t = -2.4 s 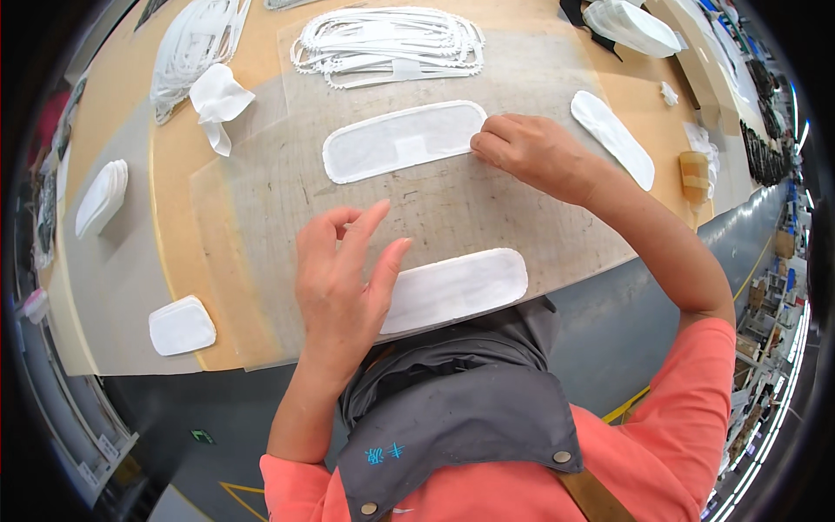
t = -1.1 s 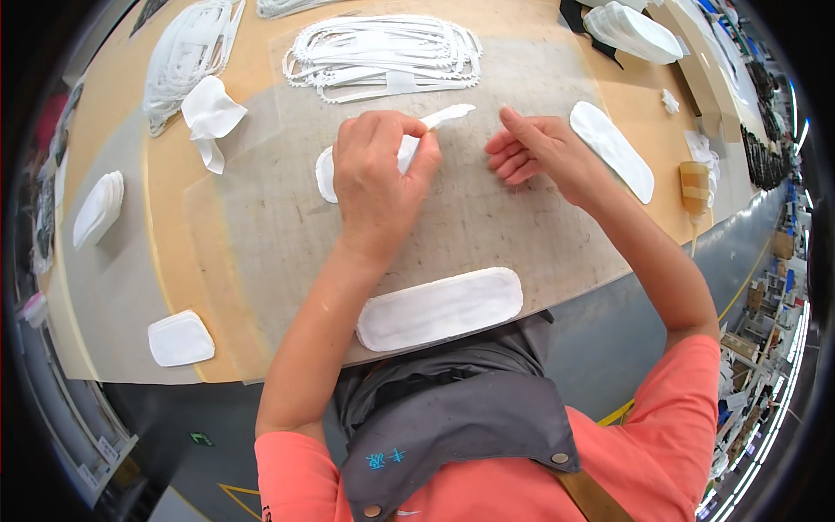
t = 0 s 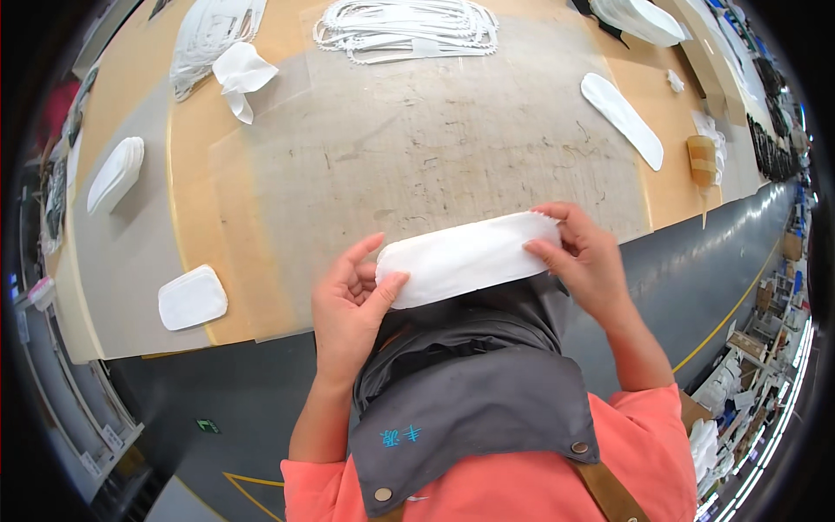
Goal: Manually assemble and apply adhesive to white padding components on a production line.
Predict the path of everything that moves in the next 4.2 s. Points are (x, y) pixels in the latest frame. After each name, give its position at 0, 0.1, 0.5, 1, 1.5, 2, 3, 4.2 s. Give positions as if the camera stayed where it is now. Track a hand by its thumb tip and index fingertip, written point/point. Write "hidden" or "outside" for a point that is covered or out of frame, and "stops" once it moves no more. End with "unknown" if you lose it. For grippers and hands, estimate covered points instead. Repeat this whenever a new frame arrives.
white oblong fabric pad: (467, 258) (462, 259) (457, 260) (461, 295) (202, 312) (192, 301) stops
thin stack of white oblong pads: (466, 256) (461, 257) (457, 257) (462, 301) (200, 317) hidden hidden hidden
left hand: (401, 271)/(381, 236) (403, 276)/(379, 240) (391, 273)/(359, 237) (422, 281)/(412, 237) (174, 318)/(163, 305) (166, 313)/(143, 313) (394, 65)/(392, 45) (412, 57)/(397, 36)
right hand: (532, 245)/(540, 214) (522, 252)/(532, 223) (507, 246)/(513, 211) (530, 295)/(543, 279) (237, 301)/(217, 255) (306, 202)/(290, 172) (427, 33)/(428, 28) outside

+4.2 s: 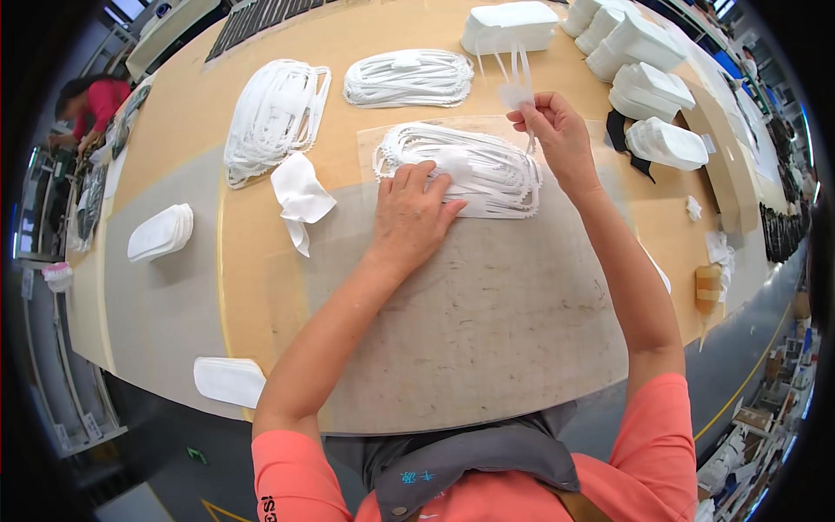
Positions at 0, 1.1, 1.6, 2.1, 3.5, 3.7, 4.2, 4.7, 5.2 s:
white notched oval frame with tab: (517, 89) (567, 84) (468, 285) (459, 286) (475, 388) (471, 398) stops
white notched oval frame with tab: (517, 89) (567, 85) (468, 288) (469, 291) (469, 291) (469, 291) (469, 291) (469, 291) (471, 284)
white notched oval frame with tab: (517, 89) (567, 85) (468, 273) stops
left hand: (460, 205)/(448, 179) (440, 190)/(436, 168) (400, 278)/(391, 247) (383, 290)/(376, 255) (405, 391)/(405, 385) (407, 402)/(403, 392) (424, 414)/(399, 370) (438, 371)/(397, 305) (433, 323)/(407, 267)
right hand: (523, 106)/(521, 108) (561, 135)/(550, 121) (536, 276)/(537, 250) (444, 274)/(440, 264) (544, 363)/(542, 354) (533, 379)/(533, 366) (511, 411)/(529, 353) (520, 271)/(518, 257) (485, 251)/(488, 245)

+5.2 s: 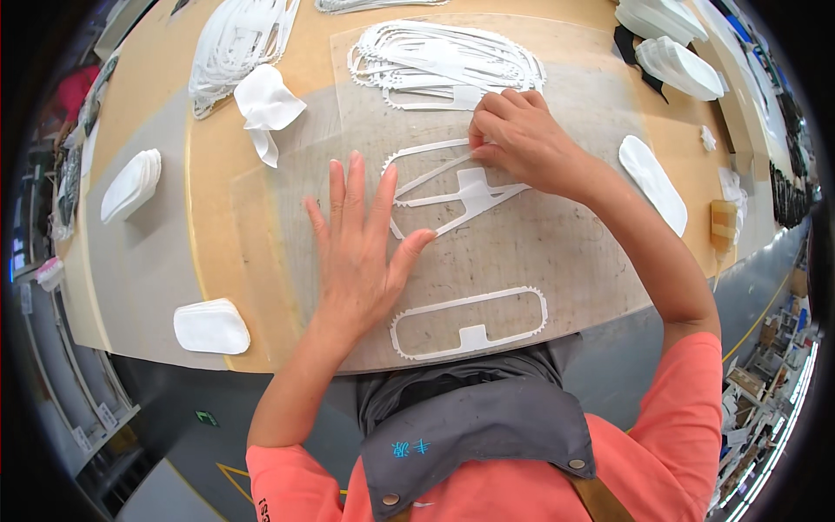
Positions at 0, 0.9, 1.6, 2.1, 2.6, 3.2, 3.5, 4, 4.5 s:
white notched oval frame with tab: (467, 185) (470, 253) stops
left hand: (424, 234)/(390, 168) (395, 252)/(390, 238) (396, 273)/(377, 232) (399, 211)/(388, 168) (436, 166)/(429, 133) (393, 188)/(388, 172) (394, 201)/(382, 177) (430, 216)/(398, 140) (509, 253)/(500, 161)
right hand: (483, 151)/(485, 143) (530, 220)/(527, 214) (520, 231)/(527, 193) (531, 140)/(534, 133) (543, 140)/(550, 137) (521, 147)/(516, 135) (517, 150)/(516, 132) (473, 240)/(475, 138) (742, 219)/(754, 204)

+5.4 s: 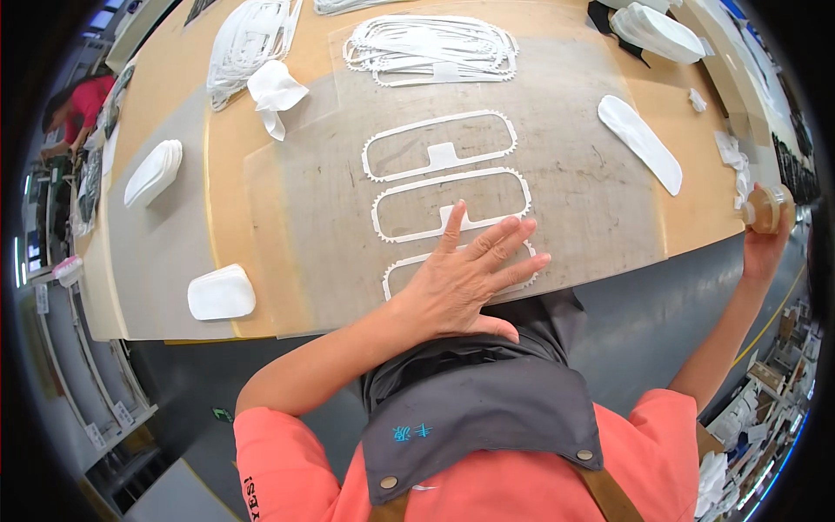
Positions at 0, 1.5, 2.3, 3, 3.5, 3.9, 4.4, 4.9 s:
amber glue squeeze bottle: (766, 209) (537, 175) (532, 176) (576, 162) (545, 172) (595, 234) (550, 253) (596, 307)
left hand: (518, 340)/(540, 251) (428, 237)/(421, 200) (429, 253)/(414, 214) (421, 299)/(409, 265) (420, 303)/(411, 269) (419, 309)/(412, 280) (430, 322)/(422, 293) (431, 337)/(426, 318)
right hand: (780, 212)/(771, 190) (515, 231)/(576, 138) (510, 230)/(572, 138) (608, 196)/(615, 126) (551, 201)/(591, 132) (624, 273)/(632, 192) (535, 308)/(601, 215) (611, 350)/(630, 259)

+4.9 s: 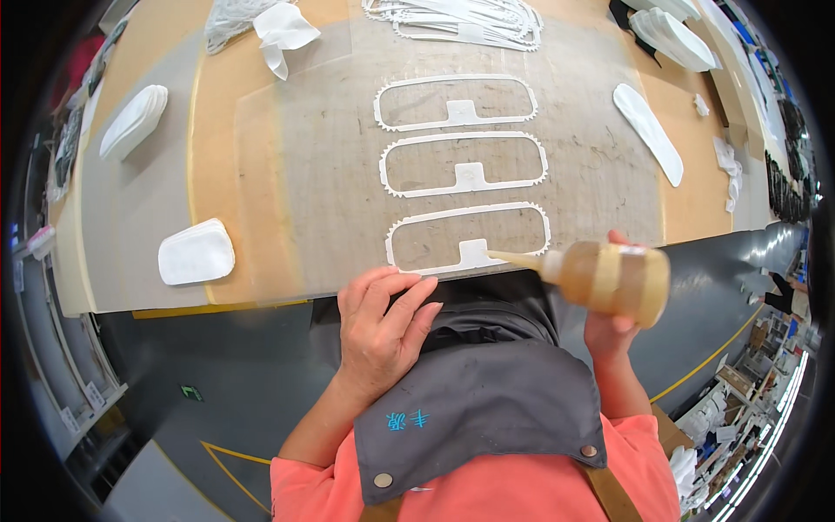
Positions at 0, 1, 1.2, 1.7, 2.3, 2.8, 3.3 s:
amber glue squeeze bottle: (611, 279) (595, 281) (570, 293) (552, 291) (521, 291) (509, 290) (498, 297)
left hand: (432, 306)/(430, 283) (421, 331)/(421, 313) (422, 330)/(423, 312) (421, 329)/(420, 309) (415, 328)/(412, 308) (412, 325)/(409, 306) (410, 323)/(406, 305)
right hand: (625, 323)/(636, 239) (619, 319)/(616, 236) (569, 348)/(603, 249) (548, 353)/(585, 246) (520, 364)/(561, 244) (496, 364)/(546, 242) (476, 364)/(531, 263)

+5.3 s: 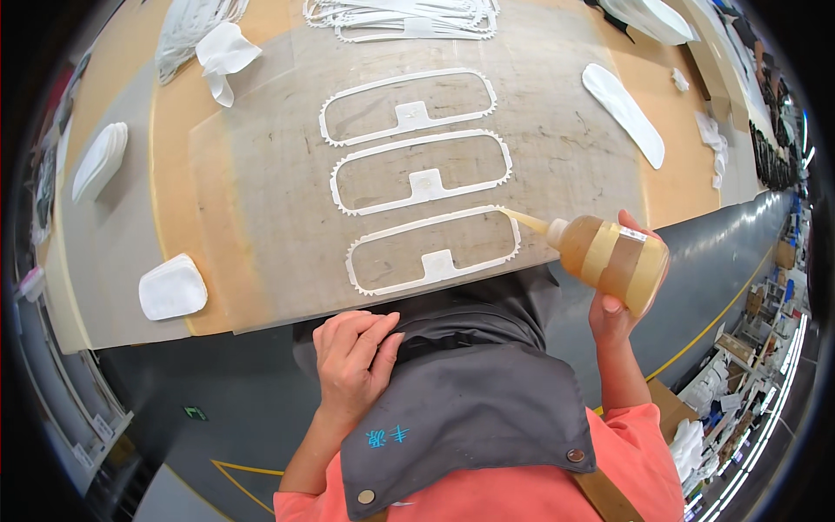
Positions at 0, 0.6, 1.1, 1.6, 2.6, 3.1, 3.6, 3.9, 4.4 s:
amber glue squeeze bottle: (611, 260) (620, 277) (617, 290) (598, 293) (596, 222) (554, 221) (509, 218) (488, 217) (465, 206)
right hand: (605, 310)/(647, 227) (625, 321)/(651, 246) (629, 331)/(643, 258) (611, 333)/(622, 258) (641, 247)/(593, 186) (563, 263)/(585, 177) (514, 266)/(547, 168) (488, 273)/(530, 162) (465, 273)/(509, 143)

